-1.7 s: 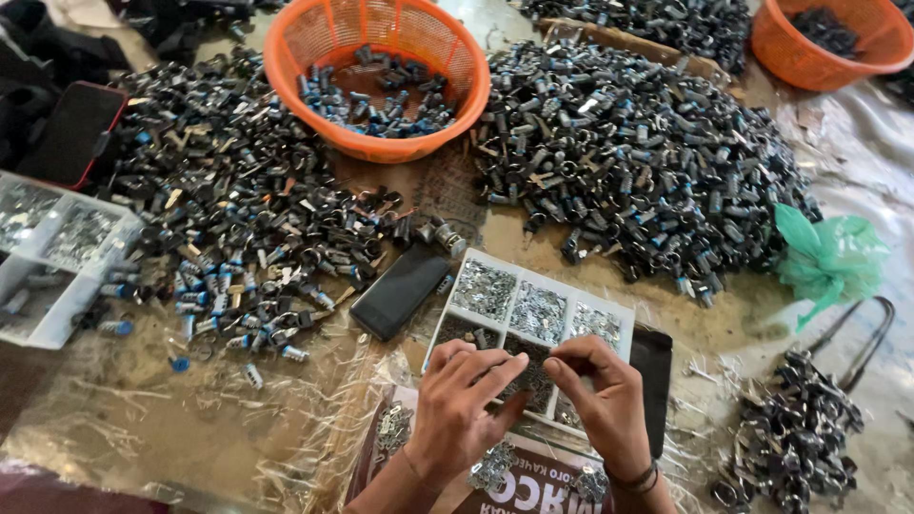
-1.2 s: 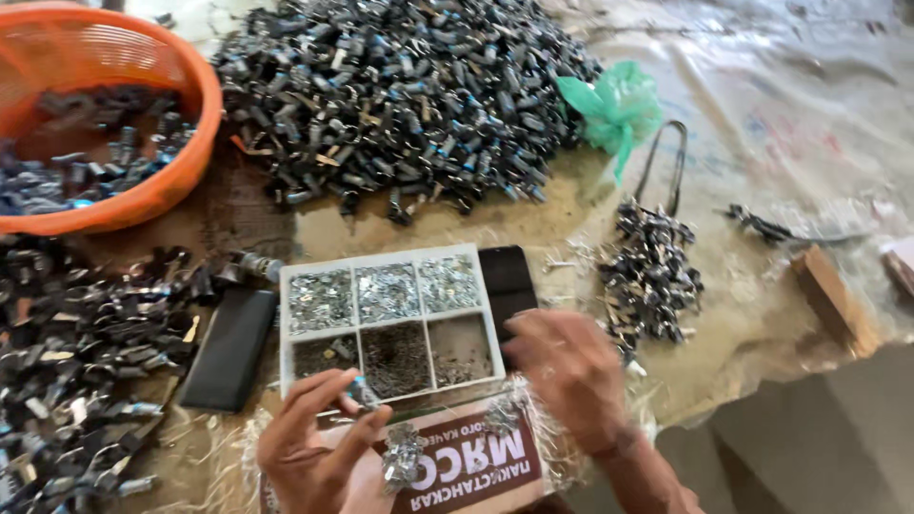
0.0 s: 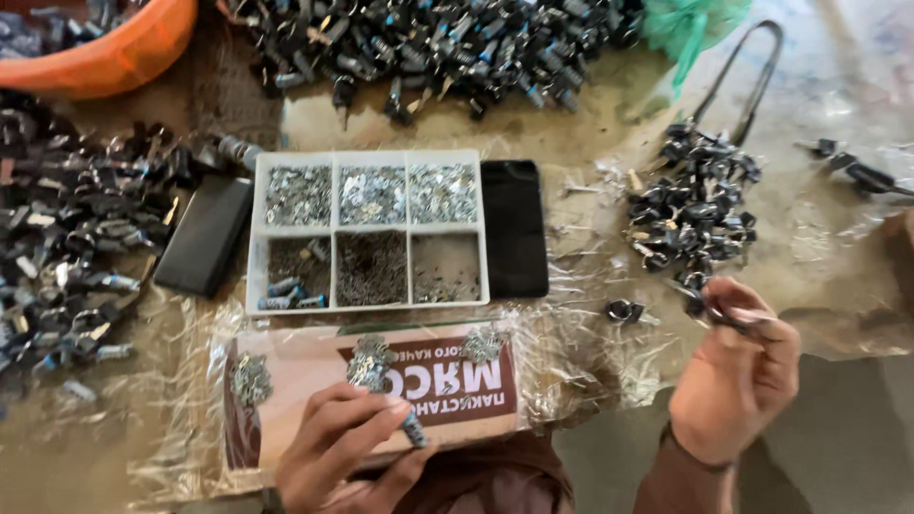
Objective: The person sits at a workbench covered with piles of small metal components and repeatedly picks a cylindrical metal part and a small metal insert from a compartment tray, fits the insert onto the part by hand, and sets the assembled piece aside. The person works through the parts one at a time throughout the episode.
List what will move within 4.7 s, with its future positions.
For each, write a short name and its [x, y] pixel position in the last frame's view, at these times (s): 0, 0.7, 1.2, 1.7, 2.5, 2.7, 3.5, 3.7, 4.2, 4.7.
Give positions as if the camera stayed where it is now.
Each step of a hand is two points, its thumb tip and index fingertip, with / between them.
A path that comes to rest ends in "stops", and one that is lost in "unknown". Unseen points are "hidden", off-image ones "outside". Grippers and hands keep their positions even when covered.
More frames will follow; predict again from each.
blue-capped metal lock cylinder: [410, 425] [482, 444] [443, 444] [415, 442] [444, 454] [450, 454] [457, 452] [456, 463] [447, 467] [432, 460]
black-headed keys on a ring: [734, 317] [576, 313] stops
left hand: [429, 442]/[393, 411] [492, 466]/[478, 423] [456, 462]/[431, 426] [428, 455]/[402, 422] [453, 468]/[434, 434] [458, 466]/[441, 431] [458, 467]/[447, 432] [458, 480]/[447, 443] [453, 482]/[437, 448] [442, 471]/[422, 438]
right hand: [717, 332]/[733, 314] [571, 319]/[581, 297] [492, 433]/[496, 410] [495, 445]/[480, 434] [491, 450]/[474, 437] [490, 447]/[474, 438] [495, 438]/[476, 440] [494, 438]/[480, 437] [488, 399]/[498, 396] [485, 429]/[490, 388]

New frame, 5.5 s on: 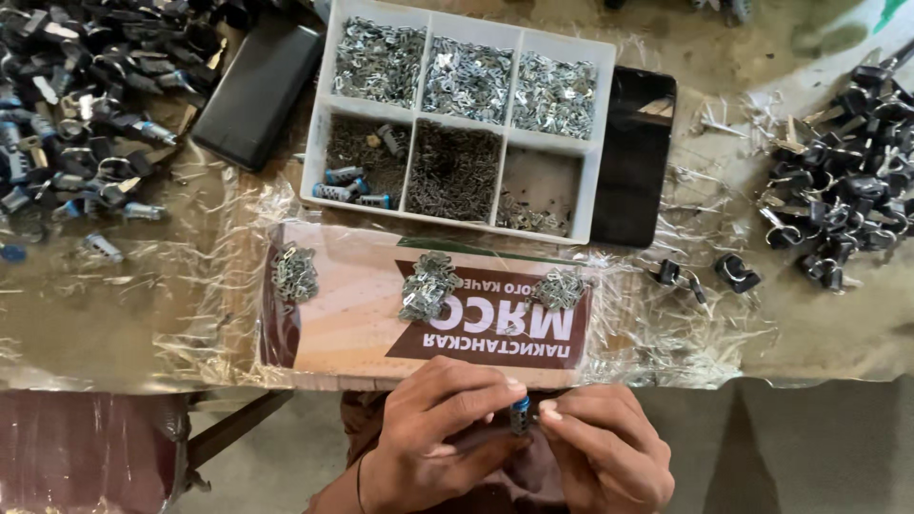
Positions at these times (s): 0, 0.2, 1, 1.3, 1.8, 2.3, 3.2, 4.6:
blue-capped metal lock cylinder: [520, 415] [521, 422] [484, 398] [500, 408] [510, 416] [485, 405] stops
left hand: [518, 439]/[515, 387] [519, 442]/[513, 396] [489, 421]/[476, 376] [507, 433]/[496, 385] [508, 441]/[504, 391] [492, 428]/[478, 380] [492, 420]/[478, 376] [494, 433]/[484, 378]
right hand: [535, 416]/[552, 408] [529, 418]/[544, 410] [500, 391]/[514, 343] [532, 420]/[541, 404] [524, 417]/[530, 404] [521, 360]/[543, 331] [489, 378]/[522, 323] [527, 422]/[528, 407]

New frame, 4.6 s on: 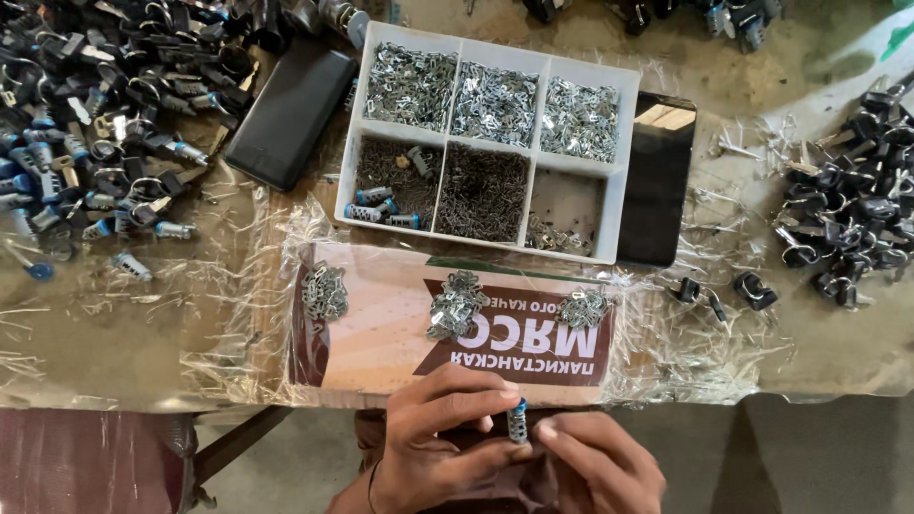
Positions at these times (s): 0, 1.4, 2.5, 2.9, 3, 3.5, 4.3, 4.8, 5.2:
blue-capped metal lock cylinder: [517, 421] [442, 400] [509, 434] [512, 432] [513, 434] [462, 418] [308, 390] [381, 408] [461, 424]
left hand: [522, 452]/[513, 397] [452, 421]/[429, 379] [511, 464]/[499, 407] [513, 453]/[502, 408] [517, 456]/[506, 411] [471, 441]/[449, 391] [332, 407]/[284, 374] [398, 422]/[364, 384] [465, 440]/[451, 401]
right hand: [550, 439]/[553, 425] [474, 384]/[493, 328] [547, 423]/[562, 417] [527, 444]/[535, 434] [530, 439]/[538, 427] [483, 422]/[493, 397] [360, 399]/[362, 338] [452, 425]/[445, 407] [495, 416]/[507, 410]

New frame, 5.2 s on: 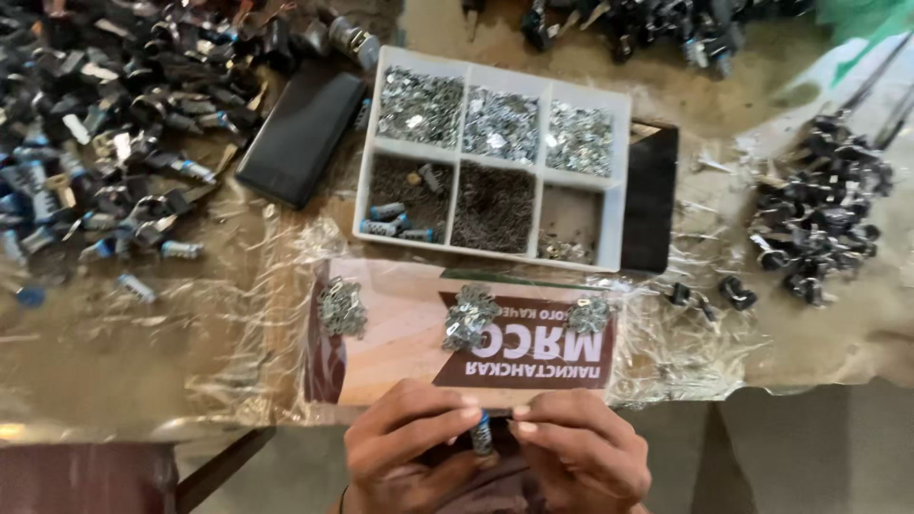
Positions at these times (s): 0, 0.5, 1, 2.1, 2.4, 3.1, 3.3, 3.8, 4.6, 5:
blue-capped metal lock cylinder: [481, 433] [504, 434] [490, 433] [503, 432] [503, 427] [522, 424] [525, 423] [532, 421] [518, 421] [525, 429]
left hand: [484, 450]/[472, 410] [510, 459]/[495, 410] [499, 455]/[483, 409] [507, 462]/[494, 405] [509, 457]/[496, 401] [527, 445]/[511, 400] [524, 441]/[519, 397] [529, 439]/[527, 398] [513, 432]/[518, 401] [498, 433]/[528, 409]
right hand: [512, 424]/[526, 416] [515, 445]/[527, 433] [511, 412]/[511, 384] [525, 454]/[529, 443] [548, 417]/[556, 406] [537, 441]/[539, 427] [539, 437]/[544, 423] [539, 422]/[553, 415] [541, 433]/[549, 425] [534, 430]/[531, 402]

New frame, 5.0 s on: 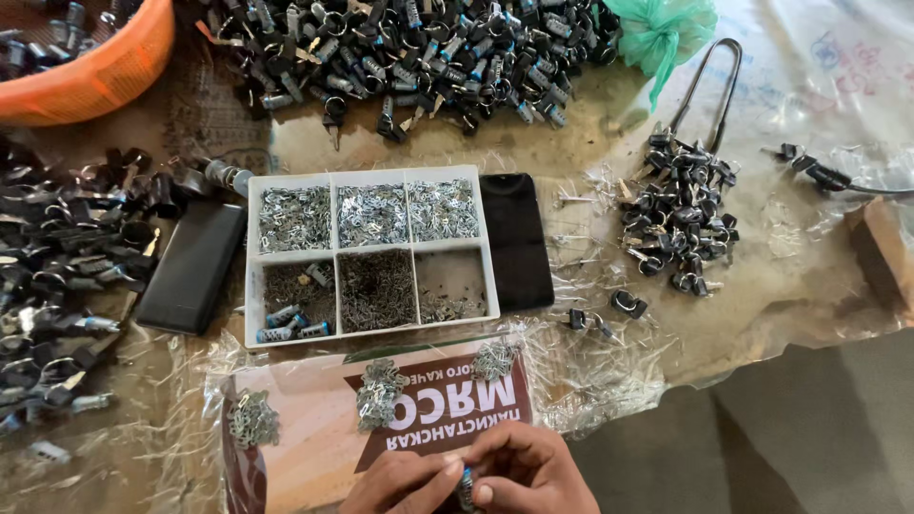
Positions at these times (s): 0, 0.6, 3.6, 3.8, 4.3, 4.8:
blue-capped metal lock cylinder: [466, 488] [443, 439] hidden hidden hidden hidden
left hand: [444, 499]/[461, 467] [427, 460]/[438, 435] unknown
right hand: [482, 485]/[476, 457] [581, 334]/[594, 306] [486, 209]/[489, 157] [455, 277]/[456, 216] [422, 321]/[425, 295] [400, 366]/[401, 344]

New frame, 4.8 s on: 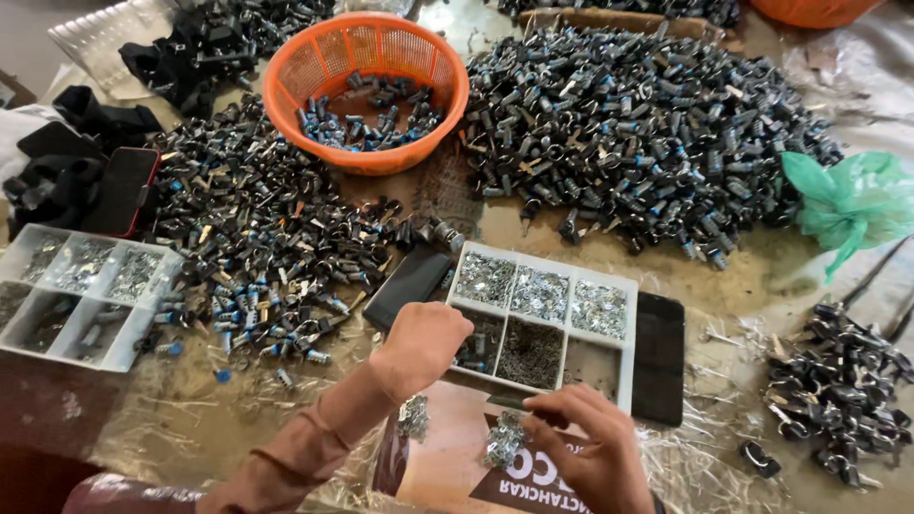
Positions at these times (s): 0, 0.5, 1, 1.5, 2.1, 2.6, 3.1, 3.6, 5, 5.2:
blue-capped metal lock cylinder: hidden [522, 396] [538, 398] [510, 343] [520, 346] [520, 344] [517, 348] [523, 353] [530, 355] hidden
left hand: [451, 342]/[455, 342] [503, 400]/[516, 373] [530, 406]/[539, 375] [515, 363]/[510, 326] [518, 365]/[517, 328] [523, 361]/[514, 327] [525, 362]/[518, 329] [525, 361]/[524, 332] [526, 364]/[526, 339] [528, 368]/[528, 343]
right hand: [529, 423]/[534, 405] [527, 397]/[529, 377] [534, 395]/[535, 372] [549, 355]/[556, 337] [531, 344]/[537, 337] [538, 346]/[537, 347] [533, 356]/[533, 355] [535, 359]/[534, 355] [537, 368]/[537, 363] [539, 365]/[541, 359]

